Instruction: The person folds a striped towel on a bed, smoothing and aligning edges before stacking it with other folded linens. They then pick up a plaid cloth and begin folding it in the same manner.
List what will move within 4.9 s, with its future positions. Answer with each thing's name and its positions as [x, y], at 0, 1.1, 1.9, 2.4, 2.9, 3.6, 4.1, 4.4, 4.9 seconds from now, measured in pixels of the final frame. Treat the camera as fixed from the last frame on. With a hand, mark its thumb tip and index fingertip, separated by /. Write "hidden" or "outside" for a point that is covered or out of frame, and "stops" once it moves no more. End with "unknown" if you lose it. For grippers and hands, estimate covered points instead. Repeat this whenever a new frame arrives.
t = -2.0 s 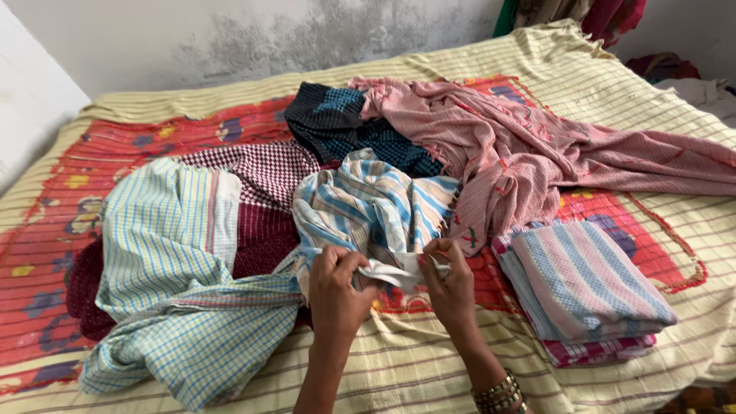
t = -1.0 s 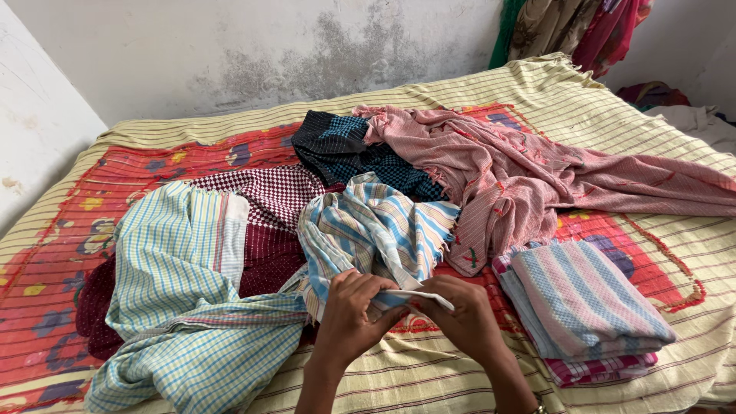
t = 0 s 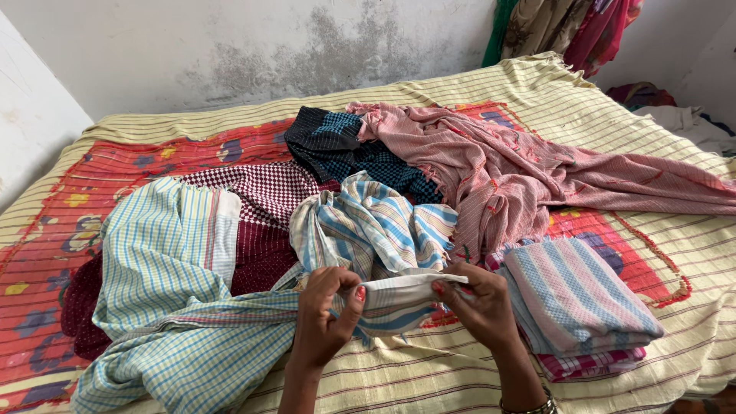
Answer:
blue and beige plaid fringed towel: [368, 244] [365, 243] [368, 242] [371, 249] [378, 263] [385, 269] stops
left hand: [365, 290]/[361, 292] [403, 322]/[402, 315] [402, 318]/[400, 305] [357, 291]/[360, 289] [375, 304]/[384, 297] [358, 288]/[357, 266] [380, 300]/[387, 293] [399, 314]/[396, 293] [384, 299]/[381, 291]
right hand: [436, 287]/[434, 282] [413, 343]/[406, 309] [411, 321]/[402, 300] [427, 334]/[422, 327] [479, 385]/[469, 368] [491, 373]/[490, 365] [494, 375]/[512, 369] [490, 382]/[507, 374] [491, 373]/[511, 367]

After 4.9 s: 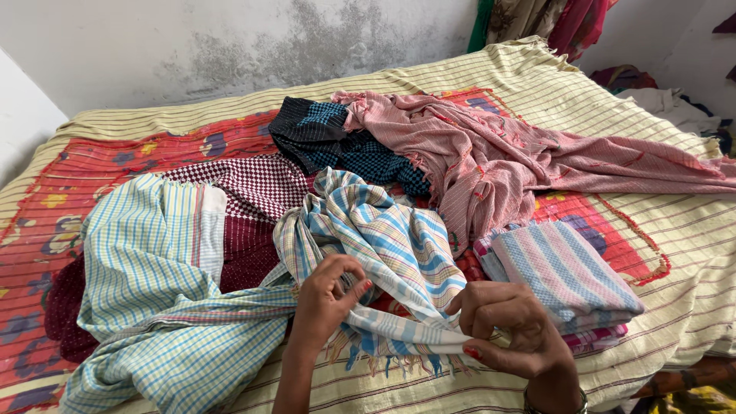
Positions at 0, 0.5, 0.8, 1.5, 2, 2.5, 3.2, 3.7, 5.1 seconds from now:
blue and beige plaid fringed towel: [373, 253] [372, 251] [373, 260] [363, 258] [365, 256] [364, 255] [358, 253] [359, 245] [368, 252]
left hand: [369, 285]/[365, 277] [375, 287]/[376, 280] [334, 271]/[330, 276] [352, 281]/[355, 259] [346, 281]/[343, 272] [336, 272]/[343, 263] [334, 265]/[335, 257] [396, 284]/[394, 277] [381, 284]/[375, 257]
right hand: [471, 353]/[491, 346] [470, 358]/[490, 349] [454, 296]/[474, 304] [470, 264]/[482, 263] [469, 260]/[468, 247] [463, 269]/[463, 257] [459, 267]/[454, 253] [419, 303]/[409, 273] [423, 316]/[418, 300]

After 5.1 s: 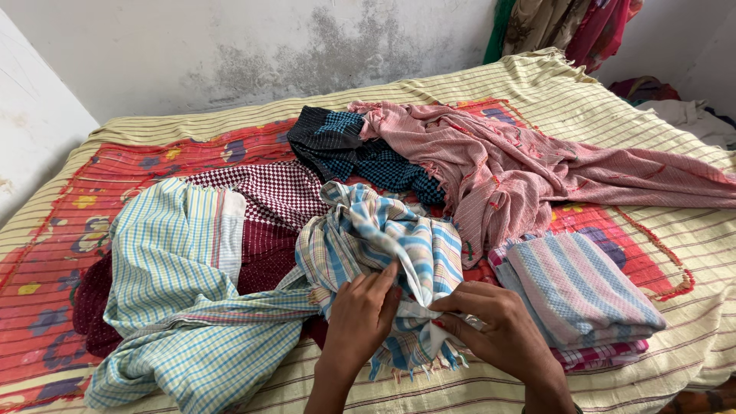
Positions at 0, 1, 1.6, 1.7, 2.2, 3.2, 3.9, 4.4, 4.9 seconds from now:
blue and beige plaid fringed towel: [385, 259] [416, 293] [423, 299] [423, 299] [425, 298] [413, 297] [410, 287] [416, 289] [417, 287]
left hand: [397, 291]/[392, 264] [400, 316]/[385, 318] [414, 296]/[399, 271] [413, 291]/[400, 277] [409, 295]/[396, 274] [364, 291]/[364, 280] [351, 290]/[337, 290] [371, 309]/[360, 293] [358, 279]/[341, 277]
right hand: [439, 324]/[435, 308] [532, 346]/[530, 323] [526, 373]/[521, 352] [527, 376]/[521, 357] outside/[517, 405] outside/[491, 406] [548, 271]/[550, 257] [543, 271]/[547, 257] [535, 279]/[541, 268]

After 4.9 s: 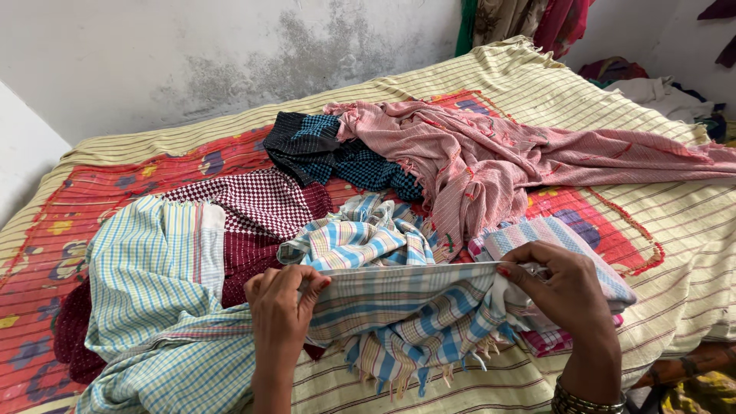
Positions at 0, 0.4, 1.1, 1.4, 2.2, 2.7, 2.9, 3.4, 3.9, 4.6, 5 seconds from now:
blue and beige plaid fringed towel: [391, 287] [388, 289] [375, 295] [359, 280] [366, 293] [370, 300] [372, 283] [323, 53] [285, 256] [262, 343] [248, 345]
left hand: [331, 285]/[315, 284] [335, 285]/[322, 280] [355, 285]/[350, 287] [395, 300]/[388, 299] [308, 279]/[305, 271] [274, 264]/[244, 255] [221, 243]/[212, 243] [89, 35]/[23, 16] outside [245, 359]/[239, 323] [393, 330]/[388, 317]
right hand: [505, 269]/[510, 258] [502, 262]/[511, 253] [442, 300]/[450, 296] [402, 312]/[412, 295] [411, 322]/[415, 306] [477, 294]/[485, 277] [514, 281]/[515, 263] [496, 13]/[504, 11] [477, 237]/[471, 231] [421, 335]/[423, 323] [398, 322]/[400, 304]

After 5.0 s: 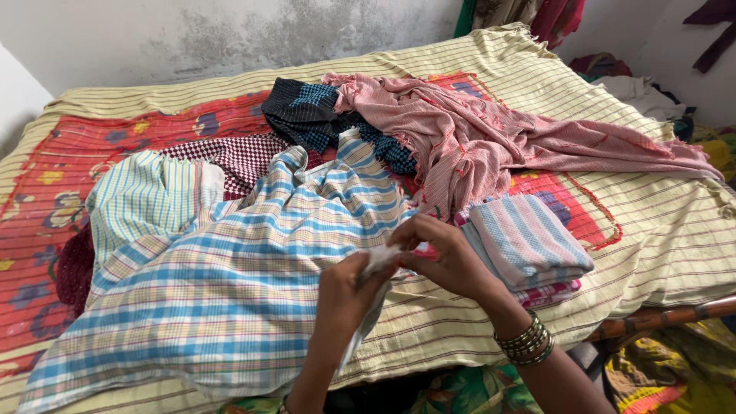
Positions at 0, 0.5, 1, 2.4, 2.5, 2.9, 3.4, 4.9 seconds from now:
blue and beige plaid fringed towel: [259, 276] [235, 272] [235, 273] [257, 279] [259, 277] [257, 280] [260, 283] [245, 281]
left hand: [391, 271]/[386, 260] [336, 272]/[333, 256] [326, 266]/[322, 254] [406, 335]/[419, 300] [408, 331]/[420, 298] [417, 347]/[437, 310] [413, 349]/[441, 320] [347, 301]/[348, 263]
right hand: [398, 261]/[400, 246] [375, 264]/[385, 241] [388, 258]/[389, 252] [394, 265]/[391, 261] [397, 267]/[393, 264] [393, 269]/[384, 261] [381, 275]/[360, 260] [357, 284]/[357, 274]

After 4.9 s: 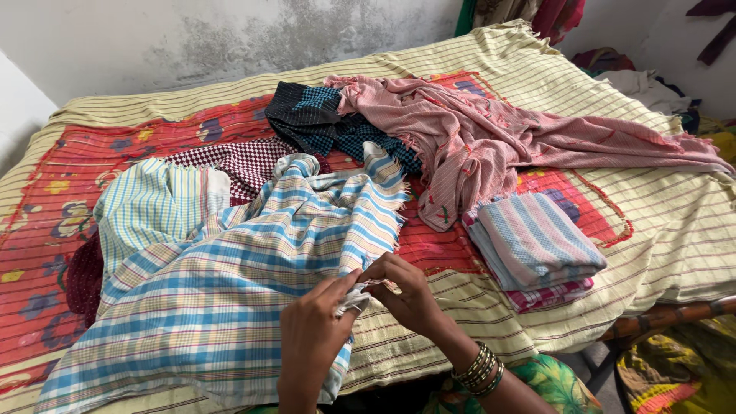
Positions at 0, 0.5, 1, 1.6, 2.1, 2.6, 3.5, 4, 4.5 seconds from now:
blue and beige plaid fringed towel: [253, 287] [249, 279] [242, 283] [237, 280] [254, 281] [253, 277] [233, 281] [234, 288] [237, 288]
left hand: [357, 307]/[357, 268] [335, 306]/[344, 278] [315, 304]/[322, 276] [276, 304]/[281, 272] [268, 287]/[256, 255] [342, 303]/[348, 265] [308, 285]/[303, 259] [293, 280]/[296, 253] [282, 274]/[278, 254]
right hand: [367, 289]/[366, 279] [380, 260]/[383, 242] [373, 254]/[372, 235] [378, 255]/[376, 230] [383, 261]/[386, 253] [366, 279]/[362, 267] [366, 262]/[368, 249] [374, 299]/[386, 288] [393, 310]/[379, 291]

